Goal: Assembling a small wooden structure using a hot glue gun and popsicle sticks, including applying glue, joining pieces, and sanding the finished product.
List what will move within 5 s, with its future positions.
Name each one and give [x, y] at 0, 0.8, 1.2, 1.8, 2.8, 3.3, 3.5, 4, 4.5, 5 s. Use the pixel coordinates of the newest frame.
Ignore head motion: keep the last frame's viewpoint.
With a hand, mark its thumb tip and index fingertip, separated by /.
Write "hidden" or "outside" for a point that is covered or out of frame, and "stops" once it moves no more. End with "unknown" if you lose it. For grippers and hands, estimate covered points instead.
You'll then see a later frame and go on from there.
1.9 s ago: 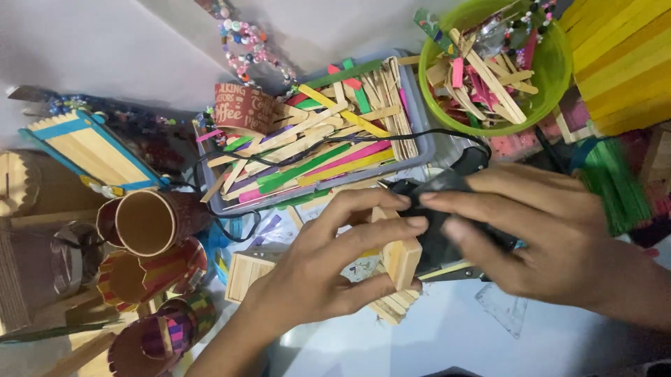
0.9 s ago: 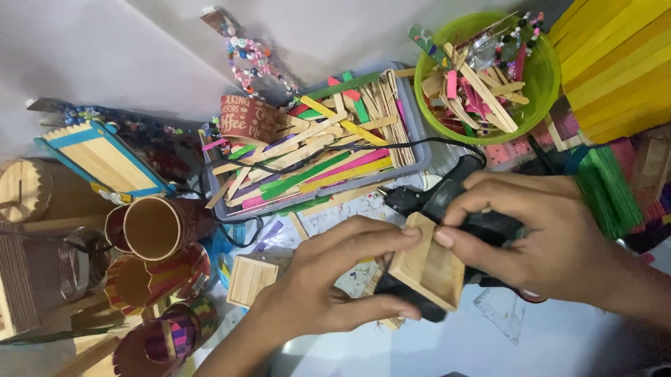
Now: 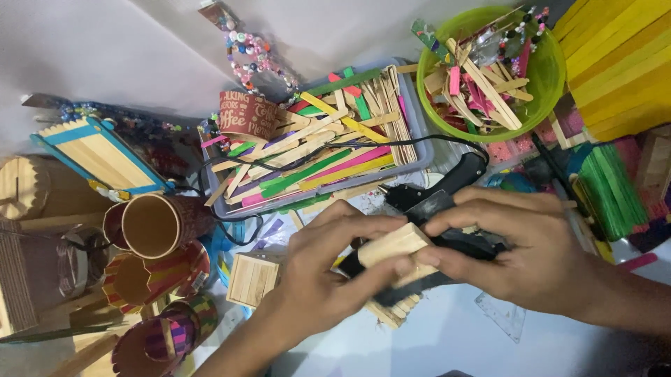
small open popsicle-stick box: [398, 257] [370, 296] [379, 288] [381, 283] [371, 280] [366, 280] [366, 280] [375, 268] [362, 293] [377, 278]
black sandpaper with green backing: [435, 241] [405, 270] [408, 239] [464, 191] [396, 254] [398, 231] [405, 231] [432, 193] [399, 244] [434, 174]
left hand: [407, 268]/[398, 218] [377, 240]/[401, 224] [380, 231]/[409, 218] [383, 229]/[402, 249] [381, 233]/[405, 227] [376, 223]/[396, 229] [378, 224]/[404, 212] [375, 218]/[393, 235] [376, 224]/[403, 216] [375, 222]/[398, 241]
right hand: [429, 253]/[431, 223] [436, 314]/[392, 287] [420, 283]/[401, 266] [481, 264]/[460, 185] [423, 306]/[378, 286] [414, 284]/[391, 270] [423, 285]/[387, 266] [471, 236]/[436, 193] [422, 274]/[389, 265] [456, 203]/[419, 174]

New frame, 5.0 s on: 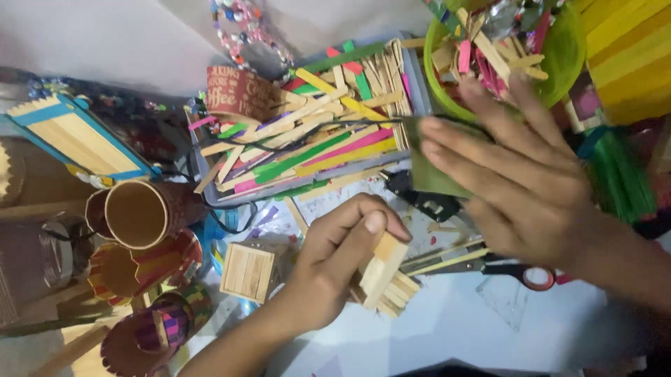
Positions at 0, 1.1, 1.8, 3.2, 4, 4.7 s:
small open popsicle-stick box: [379, 270] [383, 272] [419, 270] [412, 260] [379, 234] [334, 220]
black sandpaper with green backing: [442, 159] [479, 273] [480, 267] [512, 293] stops
flat popsicle-stick panel: [396, 293] [396, 293] [396, 293] [396, 293] [396, 293] [428, 295]
left hand: [377, 211]/[400, 231] [371, 248]/[391, 230] [403, 262]/[418, 245] [405, 285]/[410, 235] [379, 269]/[361, 182] [359, 269]/[313, 186]
right hand: [465, 191]/[425, 160] [431, 292]/[442, 268] [426, 267]/[438, 245] [435, 253]/[423, 241] [400, 281]/[365, 276] [458, 293]/[452, 280]

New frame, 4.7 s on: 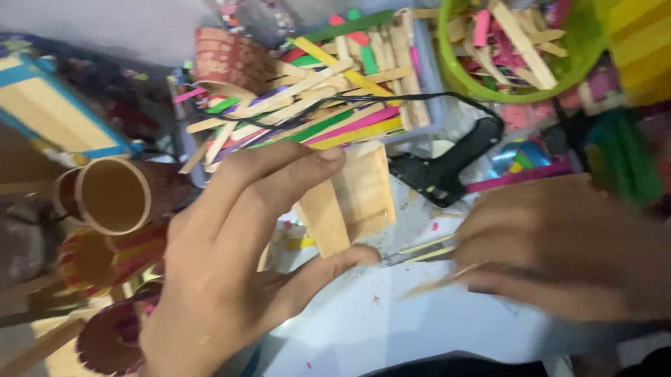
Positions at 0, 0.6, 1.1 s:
small open popsicle-stick box: [347, 199] [384, 260] [368, 239]
flat popsicle-stick panel: [440, 282] [515, 269] [494, 282]
pale yellow and black utility knife: [425, 251] [425, 251] [447, 241]
left hand: [373, 253]/[325, 160] [366, 276]/[399, 235] [346, 246]/[383, 212]
right hand: [471, 280]/[463, 266] [541, 269]/[497, 245] [508, 279]/[463, 233]

